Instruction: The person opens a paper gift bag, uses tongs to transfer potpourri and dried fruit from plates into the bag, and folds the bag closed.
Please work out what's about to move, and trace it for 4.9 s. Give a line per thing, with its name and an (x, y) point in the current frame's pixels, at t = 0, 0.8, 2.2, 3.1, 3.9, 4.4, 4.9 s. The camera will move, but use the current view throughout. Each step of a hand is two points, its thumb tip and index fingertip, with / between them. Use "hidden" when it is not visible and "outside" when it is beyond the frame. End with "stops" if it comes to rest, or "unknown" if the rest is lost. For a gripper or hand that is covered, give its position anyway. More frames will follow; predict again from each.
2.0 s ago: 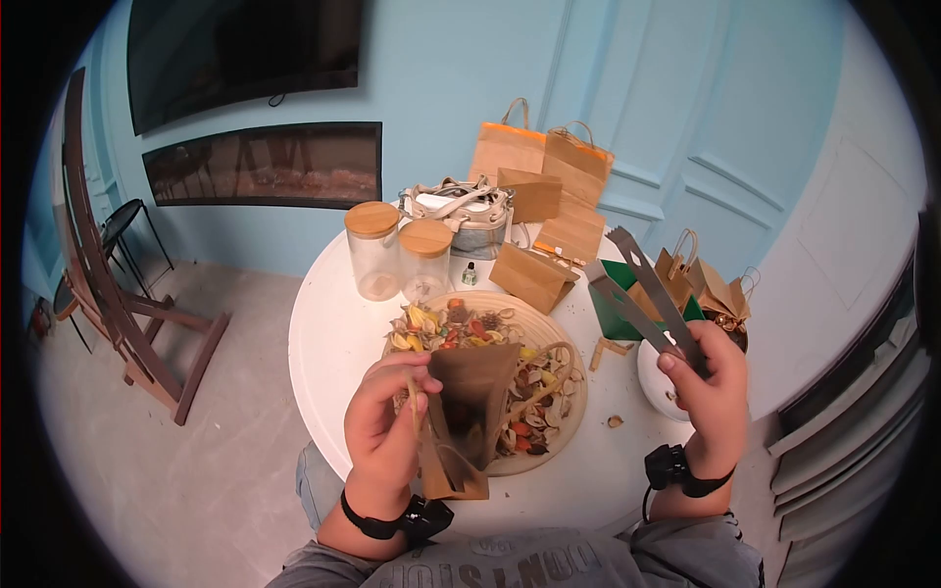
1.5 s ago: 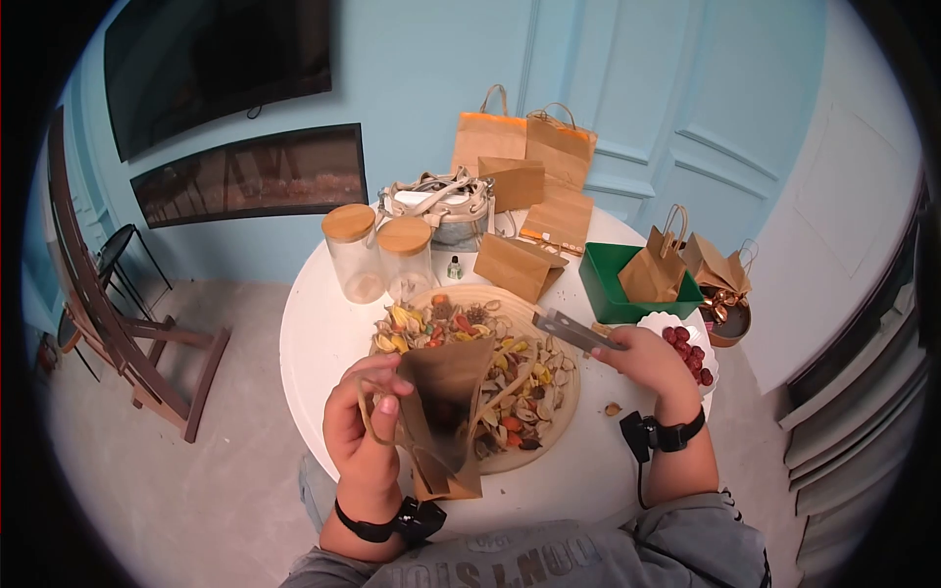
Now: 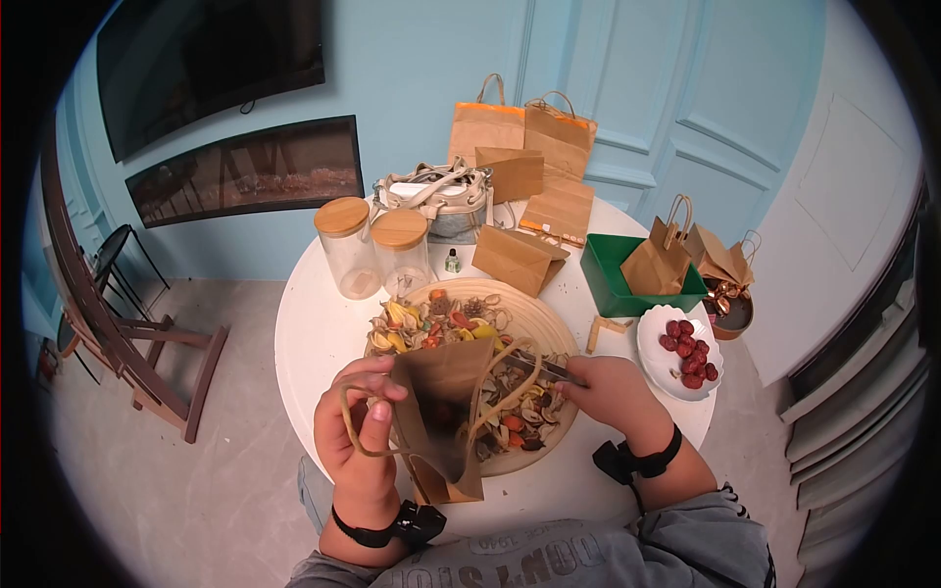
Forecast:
metal tongs: (541, 367) (545, 350) (527, 342) (528, 350) (535, 336) (533, 342) (540, 329)
right hand: (557, 387)/(578, 381) (591, 403)/(617, 376) (548, 354)/(564, 342) (570, 387)/(588, 355) (558, 356)/(570, 338) (555, 360)/(572, 344) (569, 344)/(588, 334)

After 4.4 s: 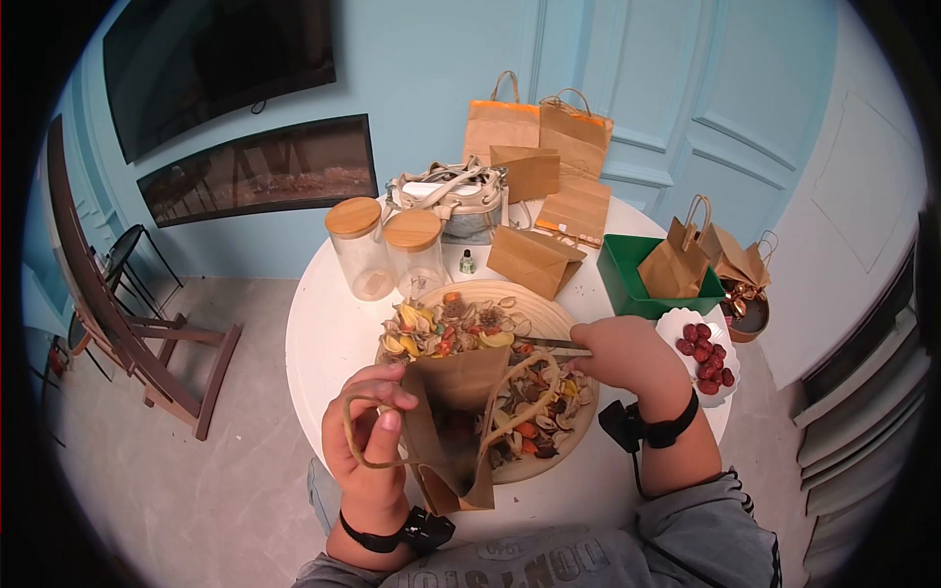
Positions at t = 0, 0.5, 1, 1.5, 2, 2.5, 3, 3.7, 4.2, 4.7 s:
metal tongs: (548, 347) (556, 334) (596, 309) (594, 307) (565, 355) (555, 353) (559, 339) (566, 333) (574, 334) (557, 368)
orange and tan potpourri clump: hidden (496, 327) (530, 277) hidden hidden hidden hidden hidden hidden hidden
right hand: (570, 366)/(588, 349) (585, 350)/(604, 339) (629, 348)/(651, 328) (623, 347)/(648, 328) (585, 376)/(603, 357) (583, 365)/(597, 351) (583, 358)/(601, 345) (586, 352)/(608, 342) (595, 351)/(614, 339) (571, 385)/(590, 368)

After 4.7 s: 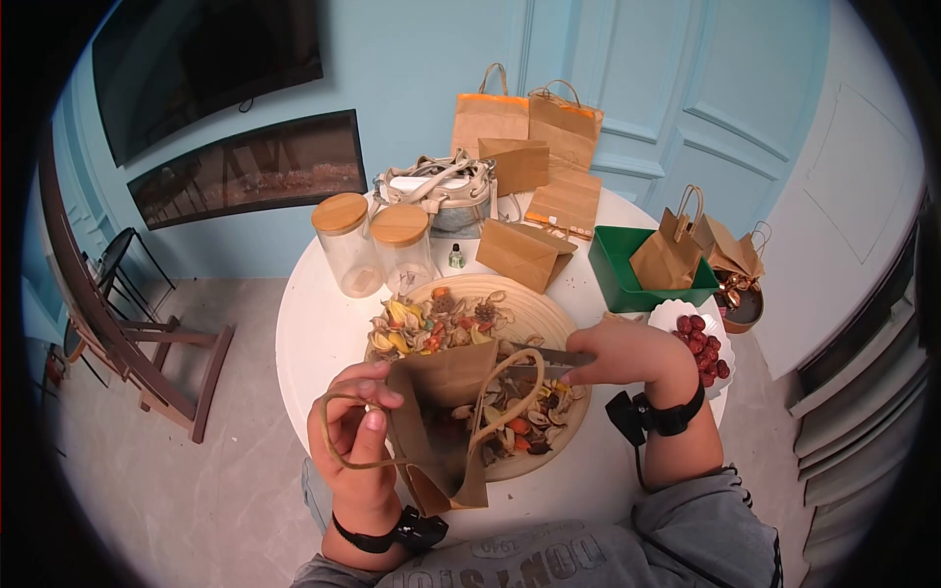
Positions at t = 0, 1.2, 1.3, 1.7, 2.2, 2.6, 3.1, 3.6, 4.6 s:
metal tongs: (548, 363) (549, 369) (547, 370) (550, 330) (560, 338) (557, 320) (540, 341) (539, 338) (528, 322)
right hand: (563, 380)/(582, 362) (577, 385)/(589, 360) (574, 384)/(585, 359) (576, 351)/(593, 330) (590, 353)/(602, 331) (579, 339)/(598, 328) (562, 357)/(577, 341) (563, 351)/(577, 337) (563, 351)/(583, 330)

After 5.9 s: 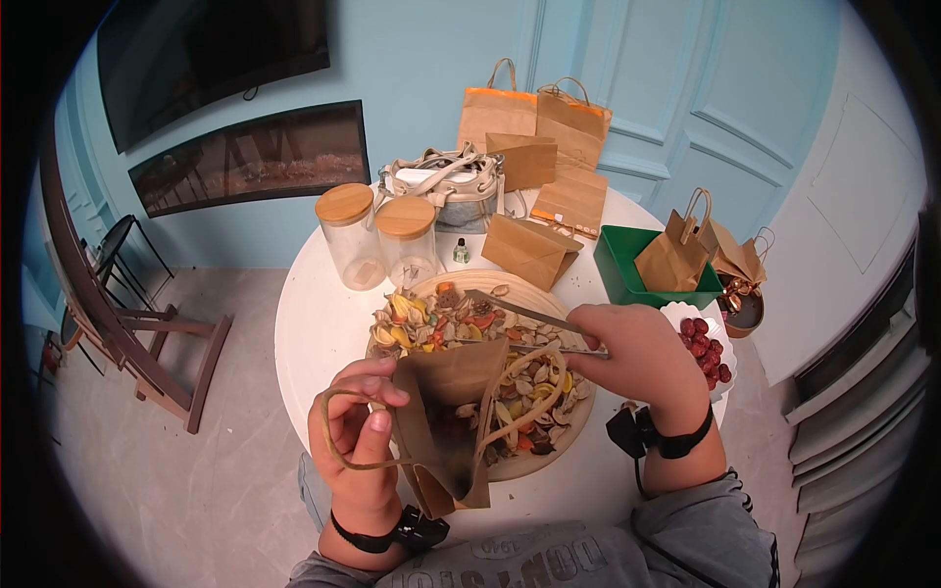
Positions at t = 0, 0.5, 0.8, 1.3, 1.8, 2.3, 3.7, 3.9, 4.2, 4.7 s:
metal tongs: (540, 329) (534, 332) (536, 323) (541, 320) (541, 320) (537, 324) (522, 339) (518, 344) (525, 370) (526, 319)
right hand: (572, 358)/(583, 333) (572, 358)/(580, 332) (571, 355)/(585, 328) (570, 353)/(593, 329) (570, 353)/(593, 329) (567, 354)/(586, 329) (552, 369)/(569, 344) (546, 375)/(562, 350) (534, 390)/(549, 366) (554, 351)/(574, 332)

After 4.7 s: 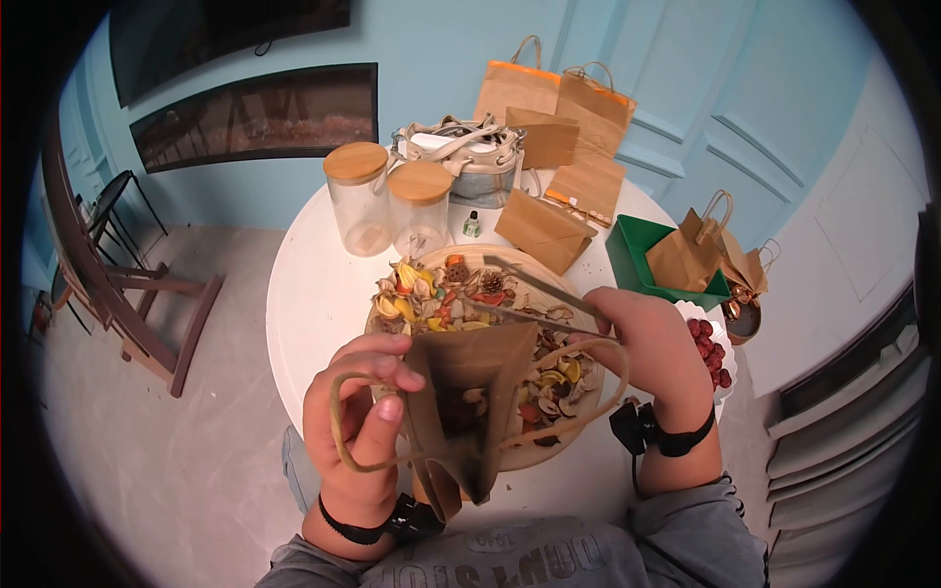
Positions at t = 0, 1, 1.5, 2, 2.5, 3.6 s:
metal tongs: (547, 303) (548, 304) (533, 320) (524, 316) stops
right hand: (575, 339)/(595, 321) (574, 329)/(595, 316) (548, 347)/(564, 326) (539, 354)/(553, 331) (546, 346)/(559, 331) (543, 353)/(555, 330)

